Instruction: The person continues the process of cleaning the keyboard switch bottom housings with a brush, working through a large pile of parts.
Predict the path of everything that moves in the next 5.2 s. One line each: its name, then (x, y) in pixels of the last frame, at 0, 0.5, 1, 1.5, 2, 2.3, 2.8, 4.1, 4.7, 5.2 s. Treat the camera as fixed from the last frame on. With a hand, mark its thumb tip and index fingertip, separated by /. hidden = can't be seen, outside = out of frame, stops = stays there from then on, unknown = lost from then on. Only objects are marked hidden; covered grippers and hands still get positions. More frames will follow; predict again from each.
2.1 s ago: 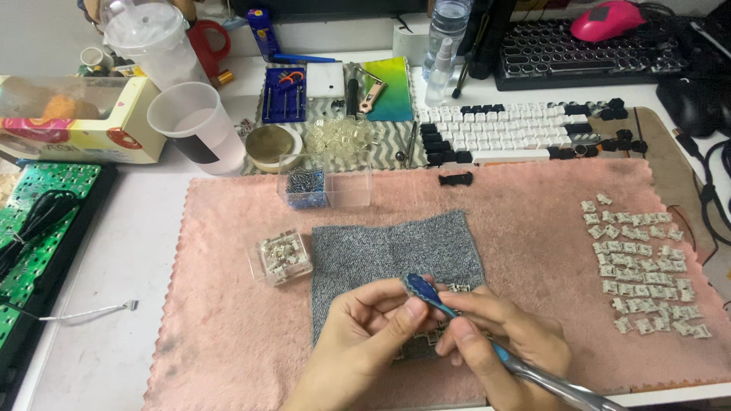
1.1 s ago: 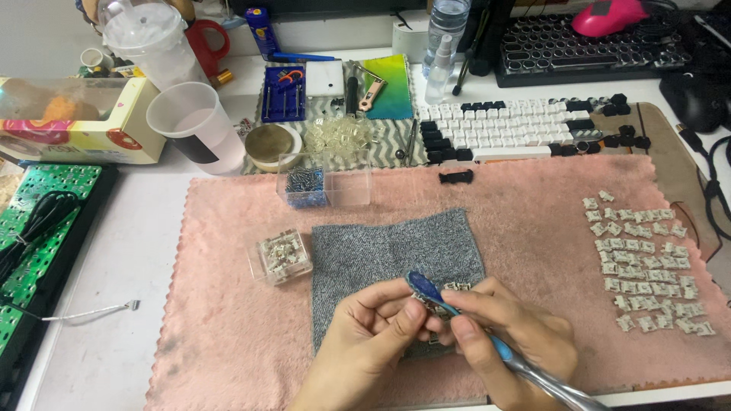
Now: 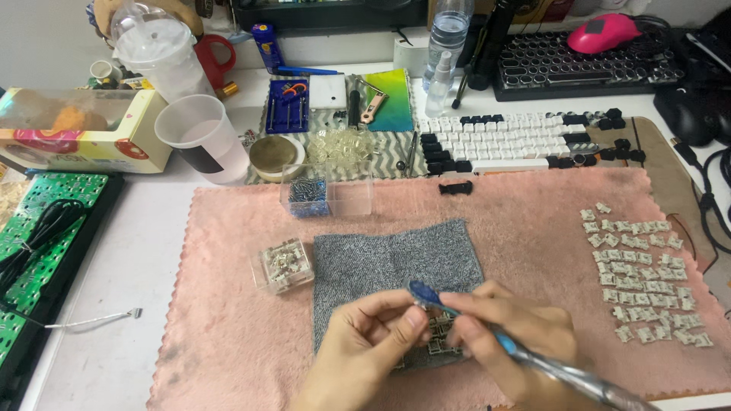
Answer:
blue and grey toothbrush: (525, 355) (530, 353) (532, 361) (529, 362) (529, 364) (533, 350) (560, 329) (622, 328) (621, 389) (604, 378)
white switch bottom housing: (421, 306) (415, 306) (412, 309) (406, 310) (400, 322) (394, 306) hidden hidden hidden hidden
left hand: (422, 319)/(432, 305) (417, 319)/(421, 304) (410, 318)/(413, 298) (410, 322)/(401, 308) (424, 342)/(425, 319) (407, 320)/(410, 294) (263, 245)/(234, 201) (477, 290)/(475, 287) (456, 316)/(457, 294) (483, 338)/(468, 307)
right hand: (460, 322)/(440, 298) (456, 323)/(432, 301) (462, 328)/(439, 306) (460, 334)/(434, 308) (456, 341)/(432, 314) (464, 322)/(442, 304) (495, 291)/(471, 270) (555, 289)/(536, 267) (554, 337)/(535, 308) (532, 343)/(502, 316)

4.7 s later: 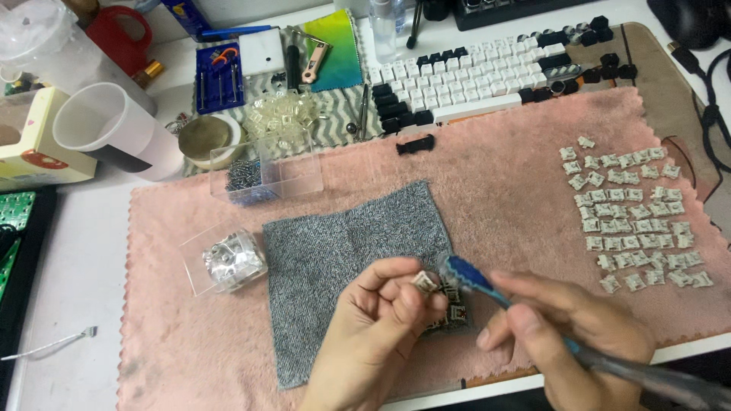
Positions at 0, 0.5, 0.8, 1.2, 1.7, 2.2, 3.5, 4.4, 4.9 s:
blue and grey toothbrush: (589, 357) (564, 354) (550, 352) (543, 356) (536, 369) (539, 344) (542, 334) (518, 344) (524, 297)
white switch bottom housing: (425, 283) (426, 298) (431, 299) (414, 312) (401, 317) (390, 290) (400, 261) (392, 277) hidden
left hand: (410, 294)/(414, 268) (440, 316)/(426, 281) (437, 313)/(419, 262) (426, 322)/(407, 260) (423, 337)/(410, 275) (393, 307)/(376, 248) (405, 282)/(399, 247) (391, 295)/(391, 267) (174, 269)/(172, 243)
right hand: (516, 307)/(497, 273) (486, 321)/(454, 292) (474, 311)/(448, 287) (460, 327)/(429, 307) (451, 333)/(425, 315) (463, 306)/(437, 288) (471, 288)/(449, 264) (451, 301)/(431, 276) (485, 264)/(471, 242)

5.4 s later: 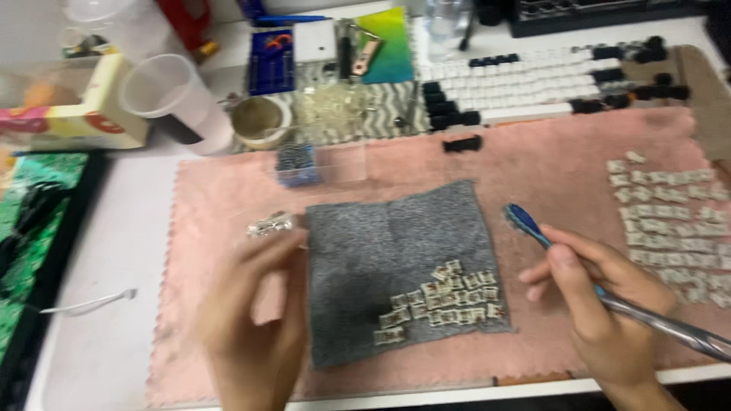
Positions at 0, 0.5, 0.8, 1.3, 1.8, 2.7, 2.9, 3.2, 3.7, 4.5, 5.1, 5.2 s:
blue and grey toothbrush: (613, 303) (608, 301) (607, 302) (606, 304) (632, 340) (633, 354) (634, 341) (633, 360) (628, 359) (628, 371) (641, 358) (643, 358)
white switch bottom housing: hidden hidden (459, 263) (464, 255) (469, 248) (474, 292) (478, 291) (472, 294) (472, 279) (474, 278) (485, 291) (488, 293)
left hand: (297, 255)/(299, 236) (458, 274)/(462, 262) (439, 246)/(440, 240) (465, 264)/(462, 256) (470, 270)/(470, 239) (488, 308)/(468, 272) (489, 308)/(470, 266) (484, 308)/(470, 267) (468, 294)/(465, 269) (471, 294)/(468, 265) (486, 315)/(476, 284) (491, 316)/(481, 286)
right hand: (555, 243)/(543, 226) (546, 249)/(532, 226) (545, 249)/(530, 228) (544, 250)/(527, 228) (569, 279)/(546, 254) (547, 312)/(514, 284) (546, 301)/(511, 279) (541, 314)/(508, 289) (559, 290)/(539, 267) (556, 297)/(543, 267) (569, 290)/(551, 262) (570, 290)/(554, 261)

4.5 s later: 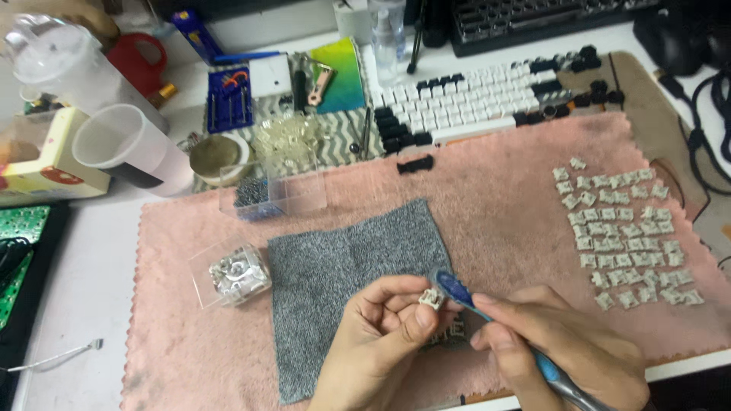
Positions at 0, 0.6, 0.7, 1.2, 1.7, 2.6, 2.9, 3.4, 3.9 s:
blue and grey toothbrush: (562, 386) (571, 373) (573, 372) (573, 381) (575, 388) (581, 395) (563, 407) (560, 372) (553, 381)
white switch bottom housing: (432, 299) (436, 313) (438, 315) (438, 318) (442, 322) (436, 313) (427, 318) (415, 304) (408, 322)
left hand: (428, 316)/(425, 286) (438, 337)/(427, 307) (440, 339)/(430, 309) (442, 338)/(430, 311) (446, 348)/(430, 298) (440, 333)/(431, 288) (443, 339)/(425, 311) (433, 322)/(417, 297) (430, 340)/(408, 311)
right hand: (495, 316)/(483, 288) (506, 309)/(490, 282) (506, 309)/(492, 281) (507, 311)/(487, 286) (509, 319)/(491, 293) (519, 330)/(495, 295) (489, 355)/(476, 330) (481, 326)/(456, 303) (472, 351)/(438, 329)

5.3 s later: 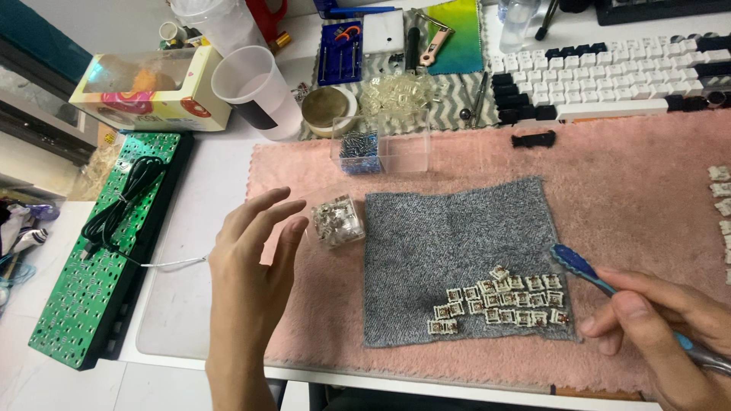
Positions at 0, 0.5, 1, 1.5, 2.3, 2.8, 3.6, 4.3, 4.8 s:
blue and grey toothbrush: (699, 353) (698, 331) (702, 330) (677, 391) (586, 353) (559, 329) (570, 328) (564, 320) (569, 327)
white switch bottom housing: (499, 274) (497, 275) (489, 269) (481, 264) (482, 282) (466, 270) (459, 293) (444, 260) (447, 261)
left hand: (298, 220)/(303, 206) (512, 283)/(513, 251) (493, 255)/(483, 252) (469, 270)/(475, 261) (469, 293)/(465, 255) (454, 277)/(440, 212) (439, 298)/(453, 227) (448, 276)/(450, 239) (438, 266)/(434, 257)
right hand: (627, 297)/(601, 271) (616, 270)/(600, 245) (620, 269)/(600, 247) (596, 320)/(580, 288) (523, 294)/(507, 267) (497, 278)/(481, 254) (489, 297)/(467, 273) (488, 279)/(464, 259) (493, 281)/(470, 257)

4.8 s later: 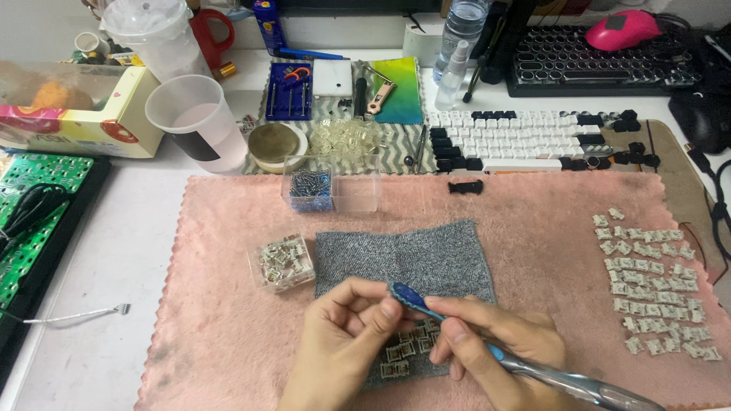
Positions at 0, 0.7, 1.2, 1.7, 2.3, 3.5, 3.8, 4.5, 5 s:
blue and grey toothbrush: (516, 364) (522, 370) (519, 372) (528, 361) (527, 329) (579, 285) (572, 286) (567, 320) (557, 388)
small clear plastic box of switch housings: (284, 263) (284, 263) (284, 263) (284, 263) (284, 263) (294, 265) (321, 280) (353, 285) (353, 285)
white switch bottom housing: (399, 301) (396, 323) (387, 338) (419, 328) hidden hidden hidden hidden hidden
white switch bottom housing: (388, 370) (388, 370) (388, 370) (388, 370) (388, 370) (388, 370) (388, 370) (388, 370) (372, 369)
left hand: (393, 308)/(388, 299) (418, 338)/(411, 318) (421, 360)/(411, 325) (424, 348)/(403, 331) (246, 249)/(253, 233) (302, 305)/(247, 188) (330, 322)/(289, 206) (365, 372)/(359, 354) (376, 386)/(374, 358)
right hand: (449, 324)/(427, 301) (449, 340)/(425, 318) (444, 353)/(415, 335) (462, 330)/(443, 313) (474, 293)/(457, 273) (523, 247)/(520, 233) (517, 248)/(514, 237) (518, 283)/(510, 259) (506, 345)/(496, 322)

